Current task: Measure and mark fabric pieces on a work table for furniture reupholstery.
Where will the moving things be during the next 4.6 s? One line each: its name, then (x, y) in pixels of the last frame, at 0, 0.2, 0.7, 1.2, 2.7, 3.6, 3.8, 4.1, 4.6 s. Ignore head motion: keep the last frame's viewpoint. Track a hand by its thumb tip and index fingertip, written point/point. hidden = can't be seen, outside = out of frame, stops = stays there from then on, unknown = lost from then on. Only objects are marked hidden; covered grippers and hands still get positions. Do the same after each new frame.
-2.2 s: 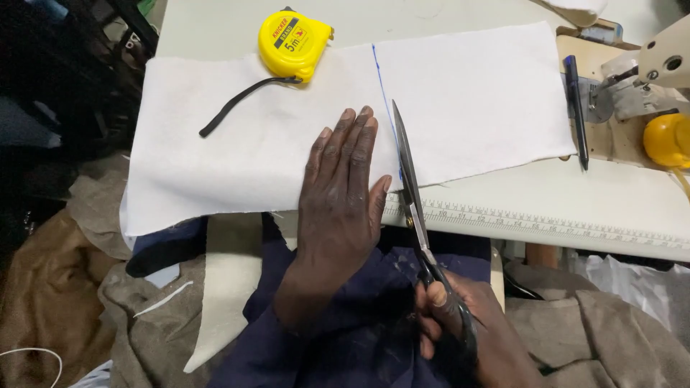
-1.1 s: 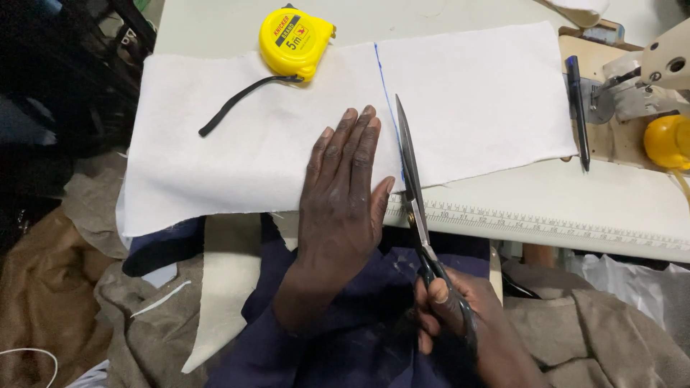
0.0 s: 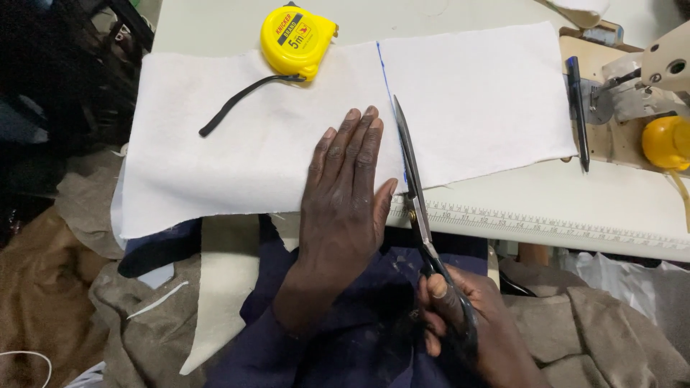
black-handled tailor scissors: (420, 216) (419, 208) (416, 199) (417, 202) (414, 185) (414, 180) (413, 180) (413, 173) (411, 168)
right hand: (427, 274)/(423, 306) (429, 267)/(418, 294) (423, 258)/(425, 293) (422, 260)/(437, 297) (421, 236)/(420, 273) (415, 228)/(439, 276) (416, 228)/(436, 272) (427, 218)/(420, 258) (423, 210)/(427, 257)

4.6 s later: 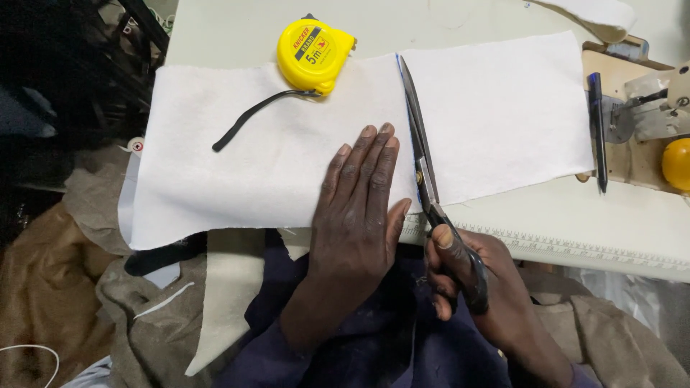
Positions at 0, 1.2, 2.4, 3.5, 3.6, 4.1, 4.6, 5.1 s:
black-handled tailor scissors: (425, 178) (436, 179) (435, 173) (446, 174) (443, 175) (445, 169) (439, 169) (438, 169)
left hand: (411, 193)/(396, 139) (419, 210)/(407, 152) (419, 208)/(409, 150) (426, 214)/(416, 161) stops
right hand: (436, 224)/(438, 271) (434, 213)/(446, 263) (444, 202)/(440, 255) (442, 196)/(449, 250) (438, 193)/(443, 249) (449, 200)/(448, 249) (448, 198)/(443, 249) (438, 198)/(451, 252)

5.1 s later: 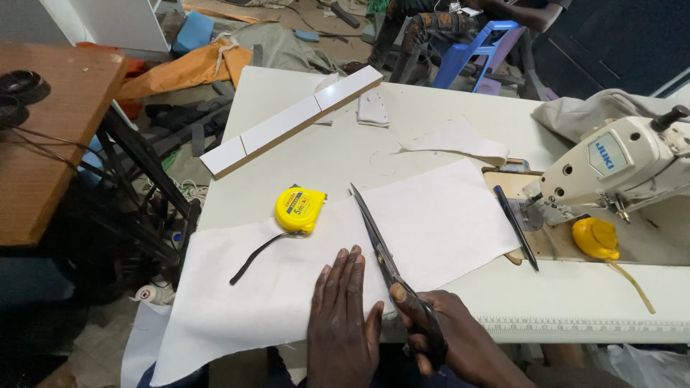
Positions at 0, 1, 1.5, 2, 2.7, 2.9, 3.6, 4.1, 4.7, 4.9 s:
black-handled tailor scissors: (386, 262) (393, 263) (431, 274) (515, 267) (469, 237) (474, 243) (508, 281) (518, 289) (530, 281) (541, 279)
long white fabric piece: (270, 285) (270, 285) (286, 283) (274, 296) (231, 306) (221, 306) (227, 284) (251, 274) stops
short white fabric rectangle: (436, 226) (436, 226) (436, 226) (436, 226) (436, 226) (436, 226) (436, 226) (436, 226) (437, 277) (435, 283)
left hand: (380, 299)/(364, 258) (379, 298)/(362, 256) (382, 294)/(368, 252) (362, 303)/(351, 250) (264, 272)/(201, 247) (259, 273)/(202, 243) (263, 260)/(214, 226) (345, 311)/(315, 264) (403, 332)/(390, 293) (396, 340)/(385, 302)
right hand: (390, 283)/(413, 329) (388, 276)/(424, 317) (439, 302)/(437, 343) (492, 310)/(498, 334) (478, 284)/(472, 299) (493, 283)/(476, 308) (505, 318)/(486, 338) (514, 324)/(496, 343) (504, 320)/(496, 335) (507, 328)/(499, 335)

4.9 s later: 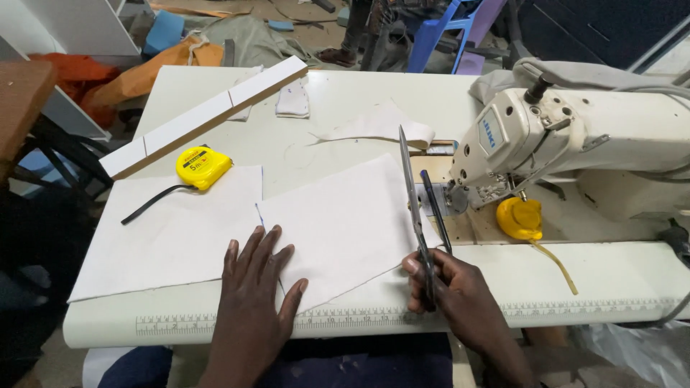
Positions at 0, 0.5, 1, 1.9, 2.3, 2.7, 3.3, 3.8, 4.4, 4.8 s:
black-handled tailor scissors: (415, 210) (378, 116) (361, 94) (370, 104) stops
yellow 5m tape measure with black strap: (203, 167) (203, 167) (203, 167) (203, 167) (203, 167) (203, 167) (203, 167) (203, 167) (199, 155) (175, 194)
black pen with blue end: (436, 210) (436, 210) (434, 203) (432, 191) (461, 238) (383, 297) (410, 291) (426, 291) (452, 298) (454, 302)
long white fabric piece: (172, 232) (172, 232) (172, 232) (172, 232) (172, 232) (173, 213) (176, 215) (176, 215) (176, 215) (122, 227)
short white fabric rectangle: (345, 230) (348, 236) (336, 236) (336, 236) (336, 236) (342, 241) (335, 236) (329, 232) stops
left hand: (303, 281)/(292, 247) (292, 283)/(285, 246) (281, 285)/(274, 244) (265, 279)/(267, 249) (237, 253)/(226, 227) (241, 251)/(222, 216) (272, 272)/(265, 244) (209, 227)/(198, 202) (213, 171)/(180, 131) (194, 199)/(156, 188)
right hand: (407, 264)/(404, 273) (370, 141)/(380, 171) (364, 123)/(379, 120) (430, 221)/(433, 222) (408, 247)/(402, 246) (351, 266)/(352, 253) (384, 251)/(374, 242) (399, 243)/(394, 234) (425, 240)/(411, 227) (423, 241)/(408, 230)

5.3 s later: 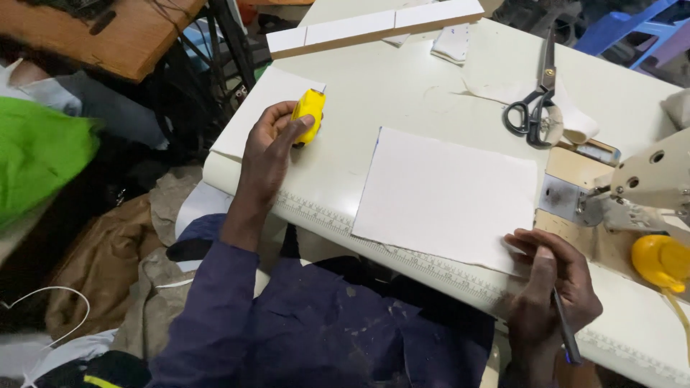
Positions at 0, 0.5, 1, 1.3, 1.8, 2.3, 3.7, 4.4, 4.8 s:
yellow 5m tape measure with black strap: (308, 116) (333, 157) (354, 186) (394, 197) outside (628, 283) (622, 269) stops
black pen with blue end: (561, 315) (472, 307) (380, 219) (414, 237) outside hidden (495, 265) (496, 266) (483, 262)
long white fabric piece: (264, 113) (282, 150) (282, 150) (282, 150) (282, 150) (282, 150) (282, 150) (270, 159) (263, 151)
left hand: (308, 118)/(301, 105) (333, 163)/(329, 142) (356, 196)/(354, 167) (346, 187)/(354, 164) (364, 197)/(365, 168) (359, 196)/(363, 176) (340, 195)/(338, 161) (316, 172)/(322, 153) (311, 153)/(309, 140)
right hand: (545, 250)/(531, 232) (441, 239)/(431, 232) (340, 216)/(367, 157) (367, 220)/(409, 169) (649, 303)/outside (591, 287)/(647, 273) (461, 239)/(477, 217) (463, 237)/(477, 218) (445, 240)/(463, 216)

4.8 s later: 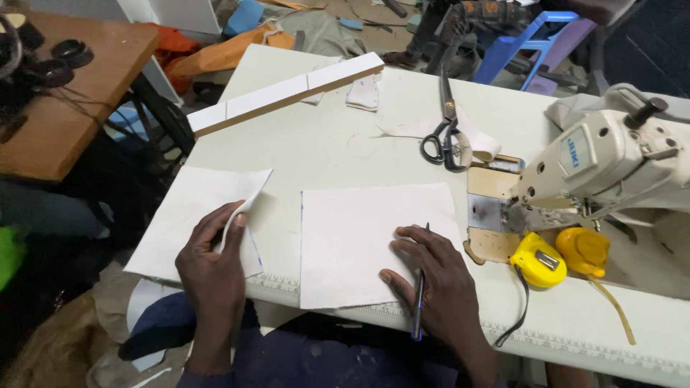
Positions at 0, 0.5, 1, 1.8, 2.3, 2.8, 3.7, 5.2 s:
black pen with blue end: (420, 285) (390, 264) (394, 264) (394, 265) (395, 265) (394, 260) (399, 288) (393, 280)
long white fabric piece: (199, 223) (201, 227) (211, 228) (211, 228) (198, 261) (243, 369) (221, 334) (221, 334)
short white fabric rectangle: (379, 246) (367, 225) (367, 215) stops
left hand: (243, 218)/(241, 205) (242, 217)/(235, 205) (251, 219)/(254, 210) (248, 228)/(244, 210) (252, 271)/(255, 269) (370, 361)/(373, 358) (343, 232)/(337, 213) (375, 228)/(359, 196)
right hand: (384, 271)/(395, 246) (365, 248)/(377, 222) (369, 244)/(384, 225) (371, 243)/(379, 228) (370, 238)/(376, 228) (366, 231)/(373, 223) (379, 249)/(382, 248) (377, 239)/(380, 242)

